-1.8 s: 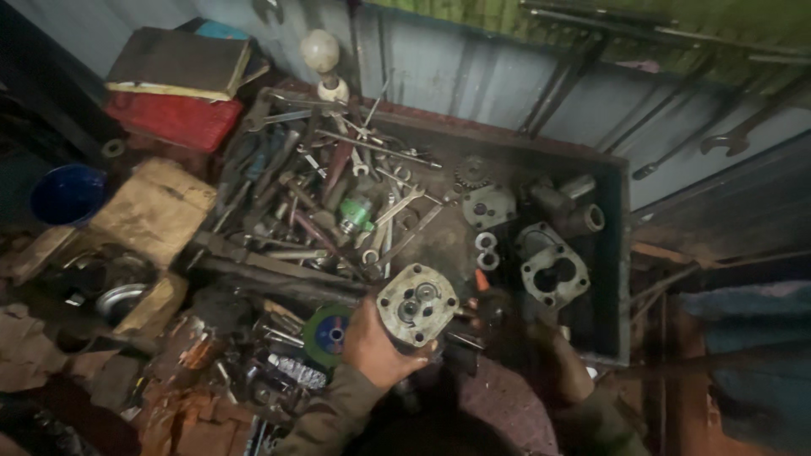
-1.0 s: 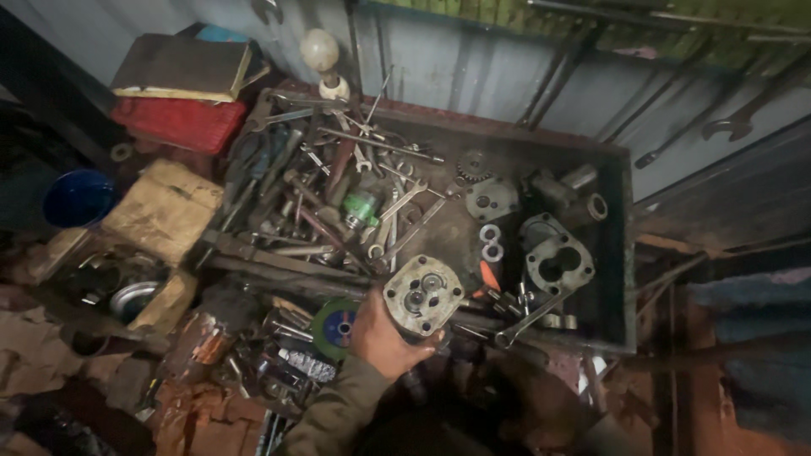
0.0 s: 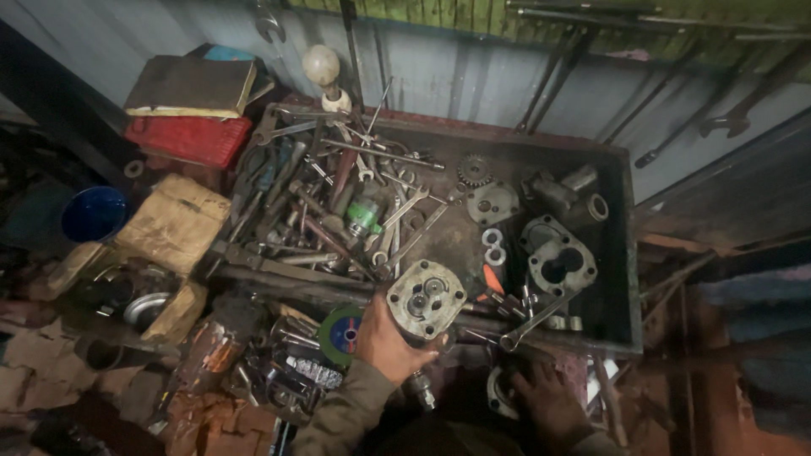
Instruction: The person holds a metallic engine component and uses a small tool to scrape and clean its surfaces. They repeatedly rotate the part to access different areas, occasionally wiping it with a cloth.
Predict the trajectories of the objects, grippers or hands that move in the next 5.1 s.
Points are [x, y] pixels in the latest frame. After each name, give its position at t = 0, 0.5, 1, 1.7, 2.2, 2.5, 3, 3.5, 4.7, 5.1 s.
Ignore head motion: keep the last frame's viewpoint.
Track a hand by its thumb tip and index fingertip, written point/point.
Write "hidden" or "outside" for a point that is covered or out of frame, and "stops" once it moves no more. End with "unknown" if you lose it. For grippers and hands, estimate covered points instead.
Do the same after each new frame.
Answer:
metal gear pump body: [424, 304] [421, 294] [423, 305] [425, 299] [422, 301] [425, 302] [415, 323] [414, 327] [418, 318] [419, 322]
metal pump plate with oval seal groove: [504, 393] [511, 390] [511, 390] [511, 390] [511, 384] [513, 396] [421, 321] [409, 319] [415, 299] [418, 302]
left hand: [442, 339]/[394, 280] [433, 346]/[384, 281] [440, 342]/[397, 285] [442, 337]/[399, 289] [442, 335]/[395, 290] [444, 342]/[398, 282] [439, 343]/[391, 289] [437, 344]/[391, 292] [430, 337]/[398, 287] [436, 341]/[407, 291]
right hand: [520, 412]/[511, 372] [439, 331]/[447, 288] [452, 274]/[458, 246] [555, 360]/[558, 347] [524, 395]/[516, 364] [521, 405]/[519, 370] [439, 352]/[422, 285] [435, 354]/[401, 275] [400, 335]/[443, 251] [369, 309]/[383, 235]

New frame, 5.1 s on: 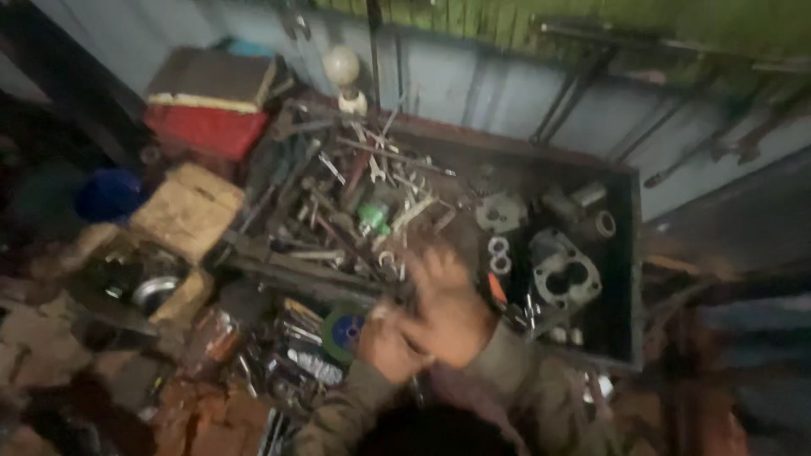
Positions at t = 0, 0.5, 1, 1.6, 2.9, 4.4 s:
right hand: [382, 310]/[400, 238] [471, 292]/[475, 279] [439, 339]/[425, 300] [431, 329]/[429, 305] [503, 279]/[507, 262] [475, 233]/[504, 197]

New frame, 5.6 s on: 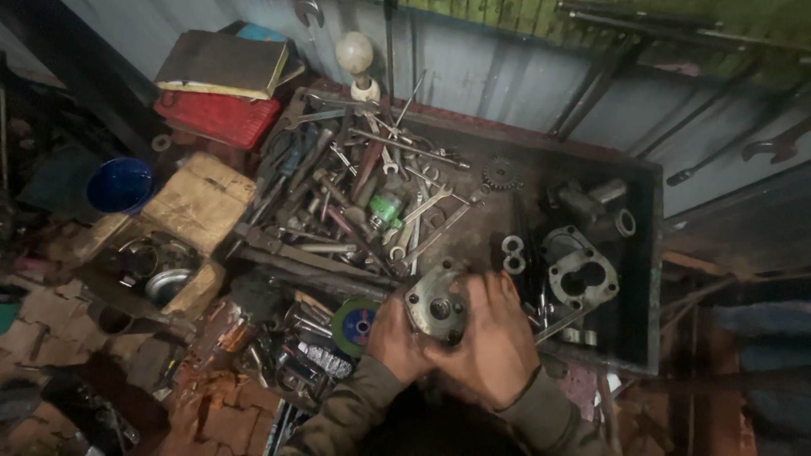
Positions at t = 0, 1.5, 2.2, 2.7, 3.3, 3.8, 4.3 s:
metal pump plate with oval seal groove: hidden [429, 323] [443, 309] [429, 318] hidden hidden hidden
grey metal pump cover plate: [440, 304] [455, 298] [527, 256] [465, 293] [434, 316] [434, 314] [437, 310]
right hand: [425, 340]/[458, 286] [454, 299]/[448, 252] [583, 242]/[505, 225] [459, 342]/[458, 277] [457, 348]/[411, 300] [459, 339]/[403, 299] [444, 355]/[403, 263]

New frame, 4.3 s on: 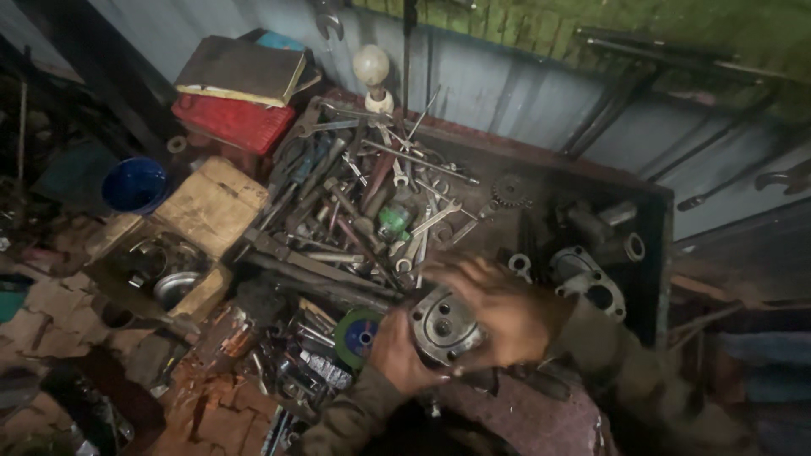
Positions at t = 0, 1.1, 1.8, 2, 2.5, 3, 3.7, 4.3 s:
grey metal pump cover plate: [446, 326] [449, 321] [441, 320] [442, 321] [449, 309] [446, 326] [449, 328] [456, 324]
right hand: [452, 372]/[416, 277] [532, 273]/[547, 234] [472, 304]/[463, 278] [472, 300]/[462, 279] [478, 286]/[468, 274] [501, 298]/[487, 283] [538, 307]/[548, 294] [513, 329]/[515, 321]

